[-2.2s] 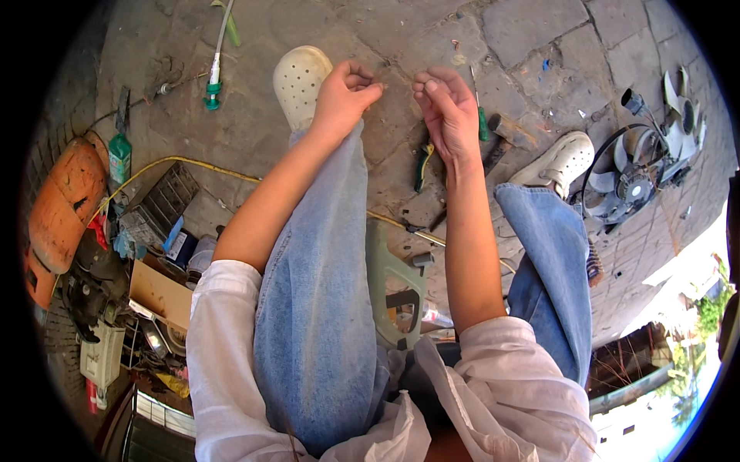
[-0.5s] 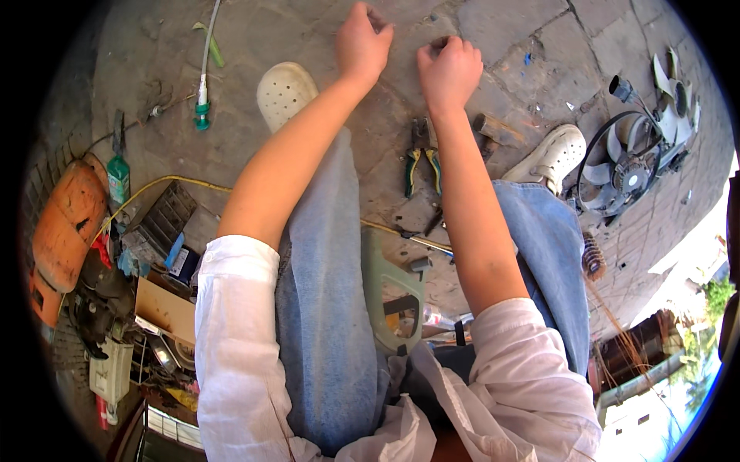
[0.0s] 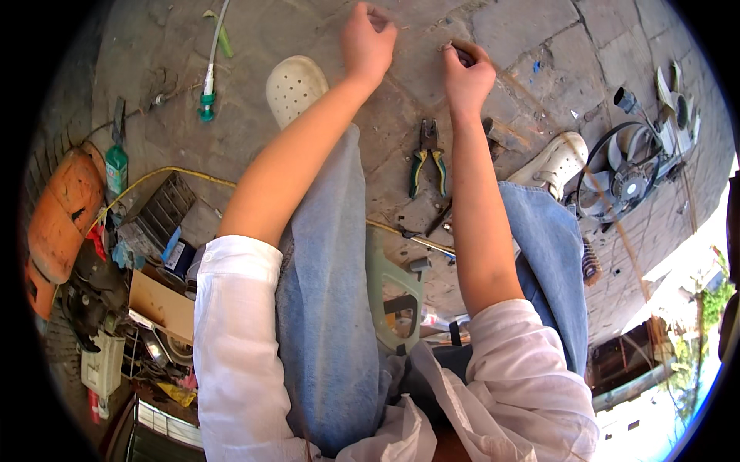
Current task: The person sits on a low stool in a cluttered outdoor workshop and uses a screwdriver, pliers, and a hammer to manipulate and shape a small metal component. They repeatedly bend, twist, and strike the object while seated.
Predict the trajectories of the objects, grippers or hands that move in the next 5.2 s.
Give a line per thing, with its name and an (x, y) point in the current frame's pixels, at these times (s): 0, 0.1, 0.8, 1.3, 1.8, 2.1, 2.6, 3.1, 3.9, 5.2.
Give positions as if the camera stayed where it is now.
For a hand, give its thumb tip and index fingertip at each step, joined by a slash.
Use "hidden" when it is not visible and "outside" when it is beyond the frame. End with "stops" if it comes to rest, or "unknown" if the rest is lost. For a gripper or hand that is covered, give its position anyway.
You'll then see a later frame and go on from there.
small copper-wound metal component: hidden hidden (357, 88) (358, 86) (359, 84) (359, 83) outside outside outside outside
left hand: (390, 23)/(379, 19) (380, 26)/(368, 21) (329, 76)/(325, 69) (364, 99)/(359, 83) (361, 92)/(356, 79) (363, 95)/(357, 78) outside outside outside outside
right hand: (448, 46)/(453, 46) (450, 43)/(453, 44) (440, 50)/(448, 49) (448, 51)/(460, 52) (430, 36)/(431, 33) (414, 66)/(415, 61) (447, 454)/(468, 441) outside outside outside

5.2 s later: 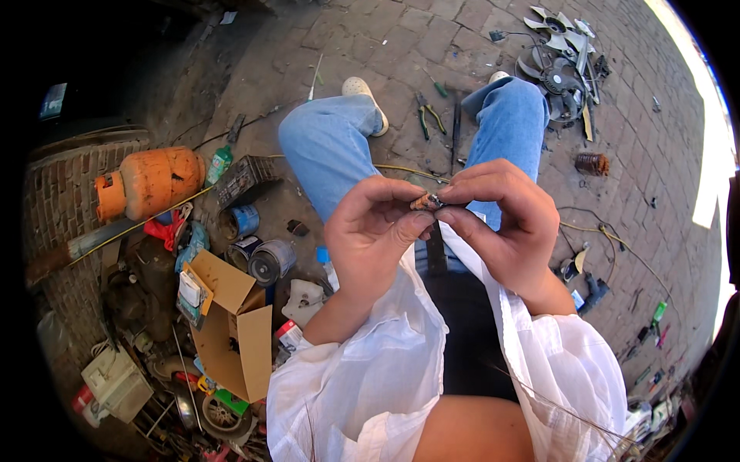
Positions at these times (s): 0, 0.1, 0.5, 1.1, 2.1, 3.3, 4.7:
small copper-wound metal component: (427, 202) (426, 198) (421, 178) (371, 79) (370, 69) (391, 167) (398, 187)
pliers with green and yellow handles: (427, 113) (427, 113) (427, 113) (427, 113) (425, 102) (443, 210) (454, 223)
left hand: (427, 219)/(413, 192) (428, 212)/(412, 191) (420, 190)/(412, 167) (365, 79)/(365, 75) (362, 69)/(364, 67) (386, 171)/(387, 157) (393, 187)/(398, 175)
right hand: (446, 213)/(449, 194) (445, 210)/(450, 190) (437, 183)/(440, 161) (438, 130)/(446, 130) (419, 108)/(420, 117) (458, 245)/(461, 236) (479, 256)/(479, 248)

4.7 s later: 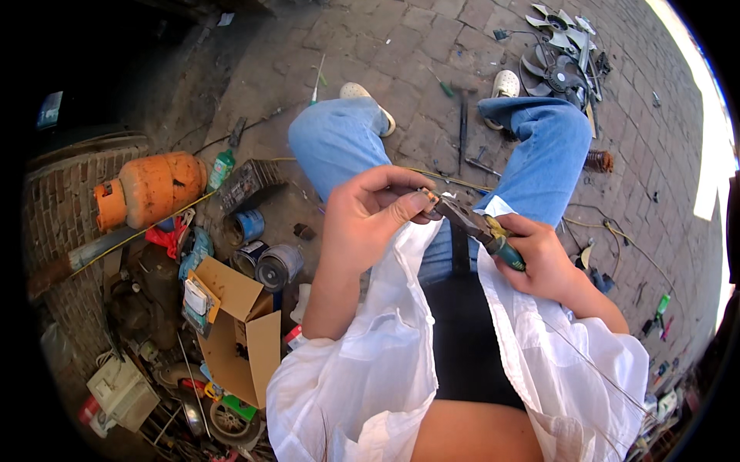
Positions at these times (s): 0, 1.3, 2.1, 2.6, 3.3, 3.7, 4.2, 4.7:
small copper-wound metal component: (428, 195) (430, 175) (443, 185) (435, 162) (439, 173) (417, 203) stops
pliers with green and yellow handles: (476, 228) (489, 217) (481, 227) (487, 213) (479, 225) (475, 254) (473, 250) (474, 239)
left hand: (424, 195)/(427, 182) (407, 169)/(413, 157) (429, 175)/(434, 168) (416, 149)/(431, 142) (434, 172)/(430, 155) (401, 152)/(419, 152) (356, 140)/(397, 148) (352, 135)/(395, 148)
right hand: (502, 260)/(501, 252) (489, 265)/(498, 256) (486, 263)/(491, 259) (484, 266)/(497, 262) (485, 277)/(497, 269) (494, 301)/(509, 310) (490, 304)/(504, 310) (478, 291)/(490, 273)

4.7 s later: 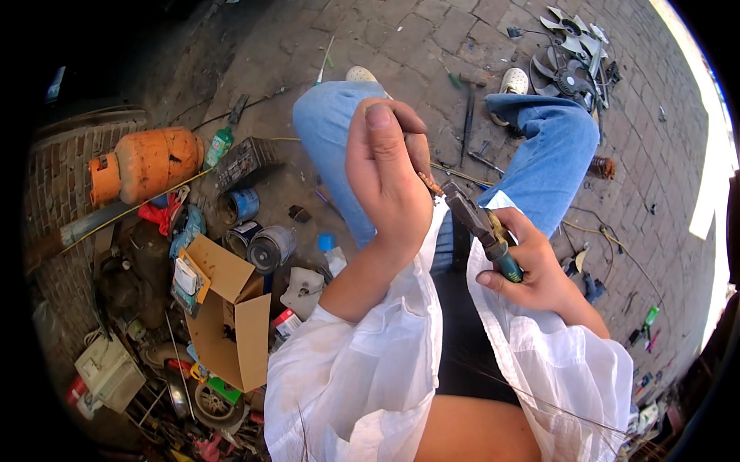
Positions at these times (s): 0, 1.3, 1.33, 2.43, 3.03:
small copper-wound metal component: (431, 185) (443, 208) (443, 206) (444, 200) (431, 190)
pliers with green and yellow handles: (481, 231) (485, 243) (485, 243) (534, 178) (512, 159)
left hand: (371, 108)/(414, 128) (429, 113)/(449, 153) (430, 114)/(451, 153) (398, 131)/(423, 154) (387, 115)/(421, 143)
right hand: (482, 284)/(494, 267) (495, 275)/(499, 261) (495, 274)/(499, 260) (465, 221)/(470, 201) (475, 216)/(469, 199)

